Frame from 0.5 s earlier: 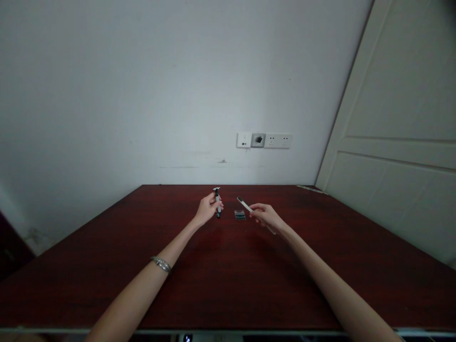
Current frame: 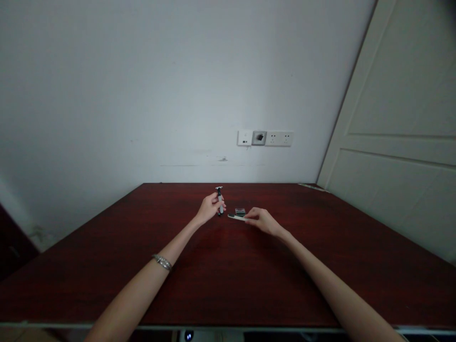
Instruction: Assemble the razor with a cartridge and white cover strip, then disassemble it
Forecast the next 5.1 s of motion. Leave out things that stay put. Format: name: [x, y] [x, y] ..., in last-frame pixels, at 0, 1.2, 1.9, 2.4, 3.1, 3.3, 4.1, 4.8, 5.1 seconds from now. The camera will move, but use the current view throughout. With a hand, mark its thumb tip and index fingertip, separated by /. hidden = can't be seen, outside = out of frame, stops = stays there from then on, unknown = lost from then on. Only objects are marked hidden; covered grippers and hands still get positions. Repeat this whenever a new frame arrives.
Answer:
green and black razor cartridge: hidden [240, 212] [239, 211] [239, 211] [240, 210] [240, 207] [233, 202] stops
right hand: [246, 221]/[243, 219] [246, 207]/[243, 208] [240, 212]/[239, 214] [241, 212]/[239, 214] [241, 211]/[240, 213] [242, 206]/[240, 208] [235, 202]/[234, 205] stops

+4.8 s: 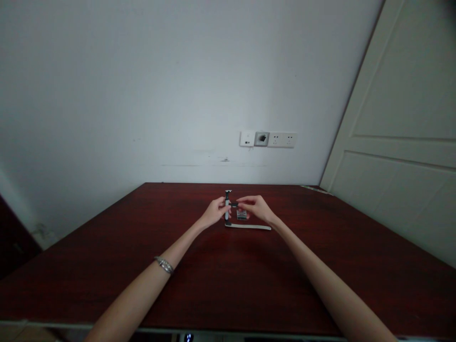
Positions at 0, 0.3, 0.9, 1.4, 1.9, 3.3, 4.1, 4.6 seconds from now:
green and black razor cartridge: [234, 204] [235, 204] [238, 196] [235, 195] stops
left hand: [231, 207]/[231, 206] [232, 207]/[230, 206] [232, 206]/[229, 203] [237, 217]/[229, 213] [238, 216]/[231, 214] stops

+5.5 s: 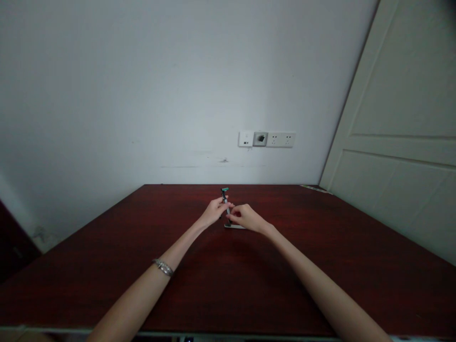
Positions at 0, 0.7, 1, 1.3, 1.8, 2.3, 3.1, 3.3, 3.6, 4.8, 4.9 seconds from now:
green and black razor cartridge: [224, 189] [227, 198] [228, 201] [226, 202] stops
green and grey razor cartridge: hidden [220, 214] [220, 214] [220, 213] [220, 212] [224, 209] [232, 211] [233, 211] [233, 212] [230, 209] [230, 209]
left hand: [232, 203]/[231, 197] [217, 203]/[217, 205] [217, 210]/[219, 209] [219, 216]/[220, 212] [222, 217]/[221, 212] [225, 214]/[224, 207] [233, 218]/[235, 208] [233, 218]/[235, 208] [233, 219]/[236, 206] [228, 212]/[229, 217] [228, 212]/[229, 217]
right hand: [228, 216]/[232, 223] [225, 215]/[229, 212] [225, 216]/[229, 213] [226, 218]/[229, 214] [237, 204]/[242, 211] [239, 203]/[240, 208] [235, 206]/[235, 210] [235, 207]/[235, 211] [237, 207]/[236, 210] [234, 209]/[232, 206] [234, 211]/[232, 208]

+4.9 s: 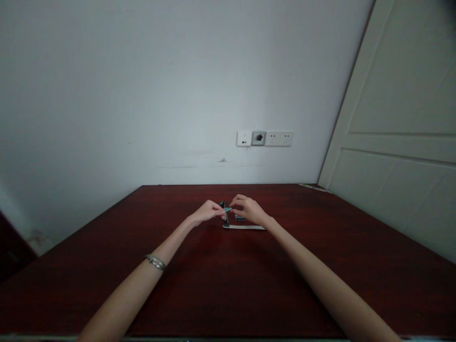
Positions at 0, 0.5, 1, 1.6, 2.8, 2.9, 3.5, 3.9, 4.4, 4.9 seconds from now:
white toothbrush: [247, 227] [247, 227] [247, 227] [247, 227] [246, 227] [246, 227] [269, 207] [300, 215] stops
green and grey razor cartridge: [228, 209] [238, 207] [239, 214] [239, 214] [239, 214] [239, 214] [239, 214] [239, 214] [239, 214] hidden
left hand: [226, 212]/[226, 218] [223, 207]/[224, 210] [224, 209]/[224, 215] [225, 211]/[225, 217] [215, 210]/[215, 213] [215, 212]/[216, 215] [216, 211]/[216, 213] [217, 210]/[217, 213] [213, 203]/[213, 206] [203, 200]/[204, 202]
right hand: [232, 211]/[230, 208] [242, 210]/[243, 209] [244, 216]/[244, 215] [243, 215]/[242, 213] [252, 228]/[249, 229] [252, 228]/[249, 229] [271, 209]/[270, 210] [300, 216]/[301, 215] [255, 206]/[256, 206] [223, 212]/[223, 208]

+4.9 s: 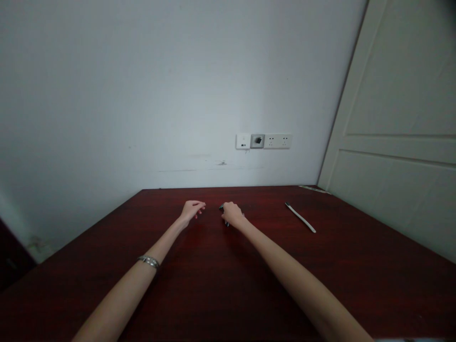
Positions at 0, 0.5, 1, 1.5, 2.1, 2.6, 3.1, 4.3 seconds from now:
grey and black razor handle: [226, 218] [223, 209] [285, 200] [306, 209] stops
green and black razor cartridge: [222, 209] [221, 206] [277, 190] [299, 201] [295, 202] stops
clear plastic cartridge tray: [241, 218] [241, 218] [241, 218] [243, 216] [244, 216] [244, 213] [256, 213] [313, 209]
left hand: [205, 204]/[205, 206] [207, 200]/[209, 201] [232, 216]/[231, 206] [240, 222]/[242, 209] [239, 222]/[244, 208] [241, 219]/[244, 206] [254, 223]/[255, 205] [206, 209]/[205, 204]
right hand: [225, 216]/[224, 211] [222, 216]/[224, 209] [284, 201]/[285, 202] [306, 212]/[306, 212] [304, 211]/[305, 211] [290, 205]/[288, 200] [259, 225]/[254, 210] [319, 216]/[310, 209]

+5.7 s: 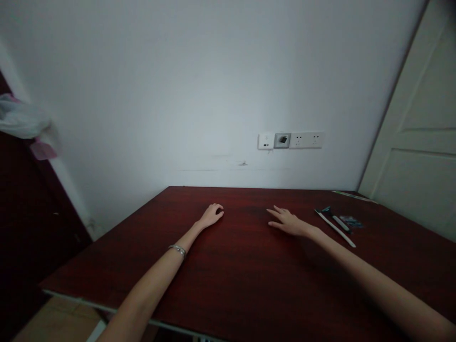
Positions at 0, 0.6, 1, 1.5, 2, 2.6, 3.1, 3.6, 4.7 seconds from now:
grey and black razor handle: [338, 221] [338, 221] [338, 221] [338, 221] [338, 221] [338, 221] [339, 219] [339, 218] [267, 195]
green and black razor cartridge: [326, 210] [326, 210] [326, 210] [326, 210] [326, 210] [326, 210] [328, 209] [327, 208] [260, 182]
left hand: [223, 213]/[224, 210] [222, 213]/[224, 211] [222, 213]/[224, 211] [223, 212]/[224, 210] [223, 212]/[224, 210] [223, 212]/[223, 209] [223, 212]/[223, 210] [223, 212]/[224, 210] [261, 193]/[259, 199]
right hand: [270, 223]/[268, 210] [269, 224]/[267, 217] [270, 224]/[267, 217] [271, 224]/[268, 216] [272, 224]/[268, 216] [339, 214]/[338, 213] [340, 222]/[342, 222] [340, 224]/[343, 224] [271, 200]/[269, 199]

